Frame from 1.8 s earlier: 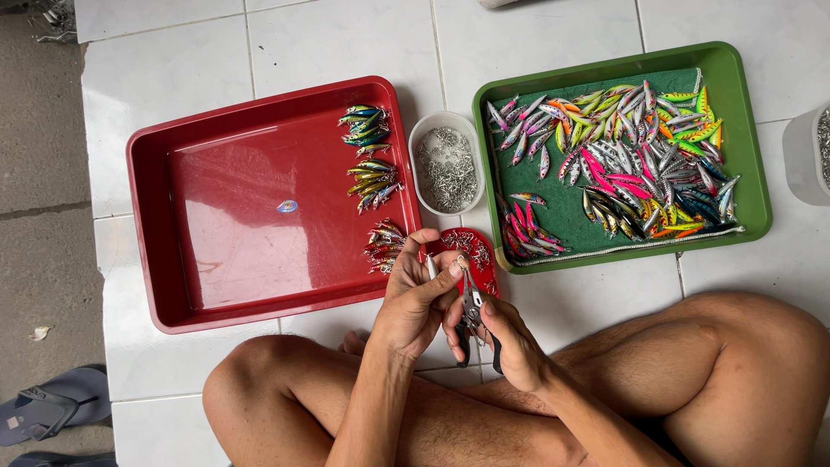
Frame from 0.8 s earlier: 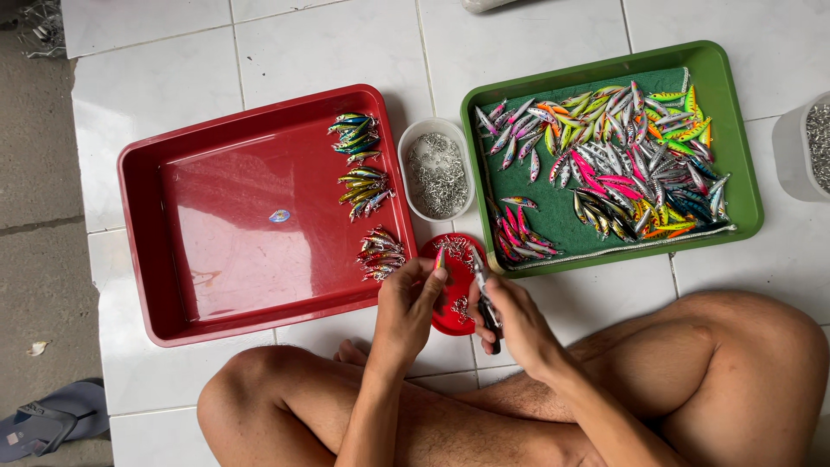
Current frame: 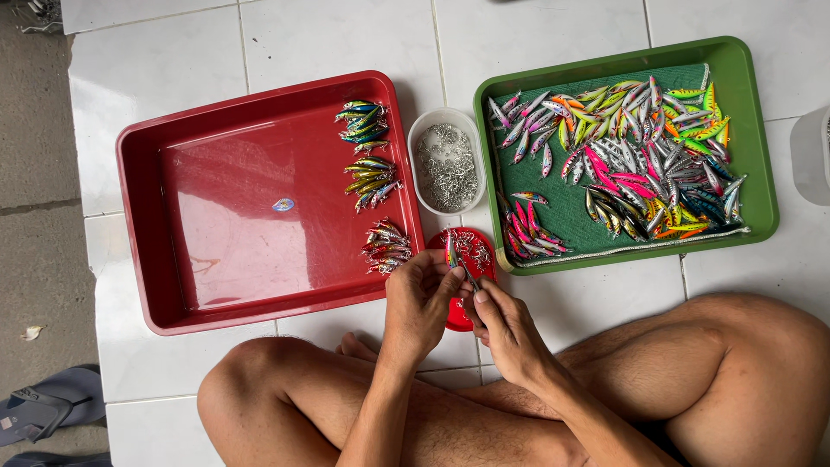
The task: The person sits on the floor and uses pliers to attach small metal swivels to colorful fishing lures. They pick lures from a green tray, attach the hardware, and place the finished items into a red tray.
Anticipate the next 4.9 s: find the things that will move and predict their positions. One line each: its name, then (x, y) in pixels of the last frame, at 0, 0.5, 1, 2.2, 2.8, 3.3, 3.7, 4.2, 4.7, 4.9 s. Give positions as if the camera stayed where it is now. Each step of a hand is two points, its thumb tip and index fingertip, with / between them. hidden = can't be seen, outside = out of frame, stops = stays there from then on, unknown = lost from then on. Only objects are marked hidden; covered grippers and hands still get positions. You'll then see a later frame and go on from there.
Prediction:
metal pliers with black handles: (475, 287) (475, 285) (476, 285) (477, 290) (491, 305) (483, 296) (482, 295) (481, 298) (487, 301) (487, 312)
pink multicolored fishing lure: (451, 250) (452, 250) (451, 251) (455, 257) (453, 250) (457, 253) (458, 252) (422, 250) (439, 262) (438, 264)
left hand: (462, 269)/(464, 263) (462, 269)/(466, 263) (465, 268)/(468, 269) (462, 273)/(461, 254) (465, 270)/(462, 252) (466, 270)/(465, 254) (467, 269)/(466, 256) (429, 258)/(433, 252) (461, 262)/(473, 263) (462, 263)/(473, 264)
right hand: (478, 292)/(467, 310) (478, 293)/(472, 313) (482, 291)/(468, 309) (478, 295)/(460, 309) (491, 284)/(472, 307) (485, 292)/(470, 311) (485, 294)/(470, 313) (485, 298)/(470, 318) (493, 298)/(473, 322) (493, 301)/(471, 331)

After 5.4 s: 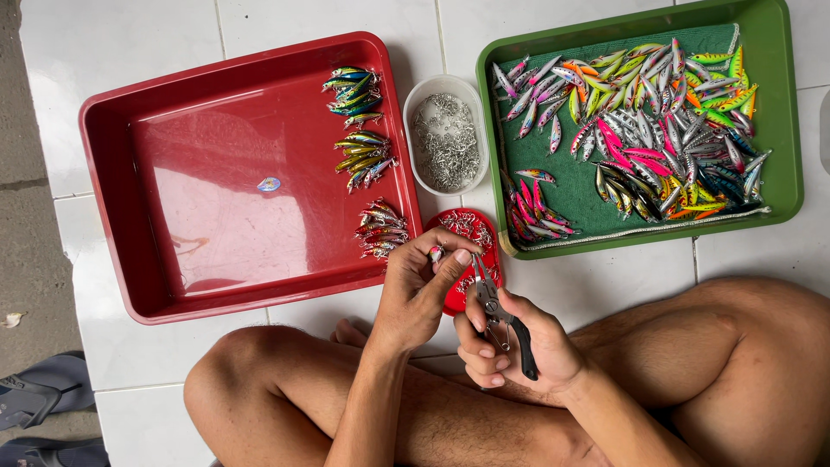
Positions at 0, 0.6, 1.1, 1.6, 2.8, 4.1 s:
metal pliers with black handles: (490, 304) (491, 301) (488, 298) (491, 299) (481, 279) (487, 293)
pink multicolored fishing lure: (436, 253) (434, 253) (436, 253) (438, 256) (456, 239) (458, 242)
left hand: (468, 251)/(478, 253) (469, 250)/(479, 250) (471, 247)/(478, 249) (471, 248)/(479, 246) (469, 258)/(467, 241) (460, 259)/(460, 235)
right hand: (499, 293)/(486, 329) (502, 293)/(483, 329) (499, 292)/(478, 326) (500, 289)/(482, 324) (489, 283)/(469, 305) (490, 279)/(472, 307)

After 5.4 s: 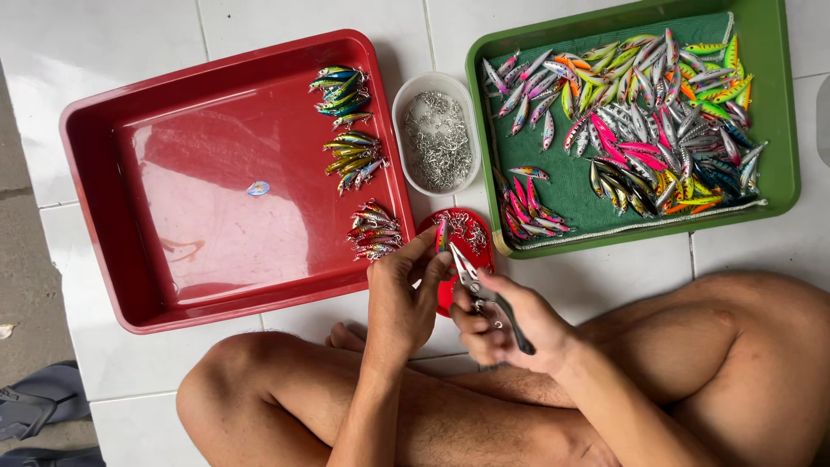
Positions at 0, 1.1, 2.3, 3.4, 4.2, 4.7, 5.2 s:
metal pliers with black handles: (477, 288) (488, 289) (470, 268) (507, 260) (552, 174) (547, 202) (486, 289)
pink multicolored fishing lure: (442, 237) (456, 237) (447, 235) hidden hidden (324, 267) (324, 267)
pink and silver fishing lure: (529, 173) (529, 173) (529, 173) (529, 173) (529, 173) (504, 188) (374, 222)
left hand: (446, 255)/(446, 228) (447, 258)/(455, 242) (454, 253)/(457, 231) (292, 272)/(309, 269) (315, 263)/(319, 255) (451, 246)/(452, 227) (388, 221)/(395, 210)
right hand: (470, 273)/(458, 301) (486, 274)/(481, 305) (471, 271)/(456, 296) (494, 260)/(489, 260) (551, 183)/(550, 162) (521, 204)/(526, 185) (479, 312)/(482, 280)

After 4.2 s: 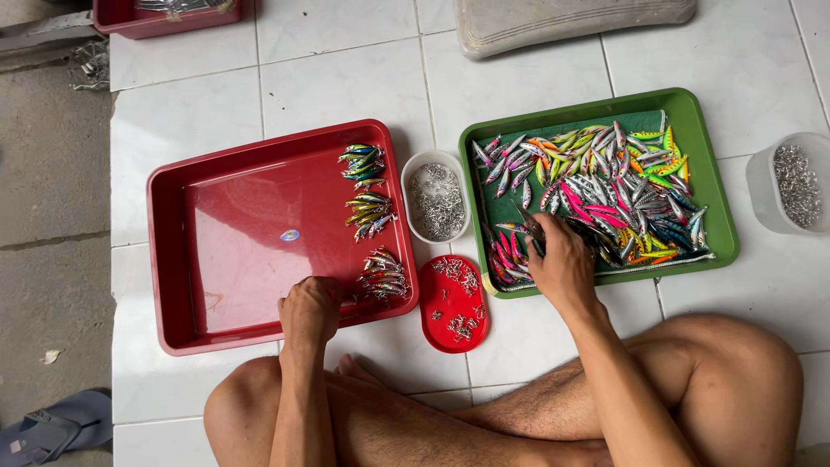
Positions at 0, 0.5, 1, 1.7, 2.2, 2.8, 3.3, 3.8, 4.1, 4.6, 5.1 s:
metal pliers with black handles: (533, 232) (526, 253) (477, 326) (476, 317) (489, 318) (490, 286) (483, 310) (464, 311) (457, 318) (461, 321) (452, 321)
pink and silver fishing lure: (511, 227) (491, 242) (382, 262) (398, 279) (399, 285) (421, 290) (426, 301) (408, 291) stops
left hand: (334, 303)/(338, 296) (444, 282)/(447, 269) (395, 260)/(401, 252) (409, 279)/(423, 276) (432, 280)/(433, 288) (452, 292)/(456, 292) (463, 306)/(468, 295) (440, 285)/(443, 285) stops
right hand: (533, 240)/(531, 223) (504, 254)/(508, 239) (471, 346)/(474, 318) (467, 334)/(466, 304) (482, 342)/(472, 302) (467, 304)/(473, 279) (471, 308)/(471, 292) (470, 320)/(451, 308) (463, 316)/(440, 312) (471, 309)/(442, 322) (465, 314)/(435, 310)

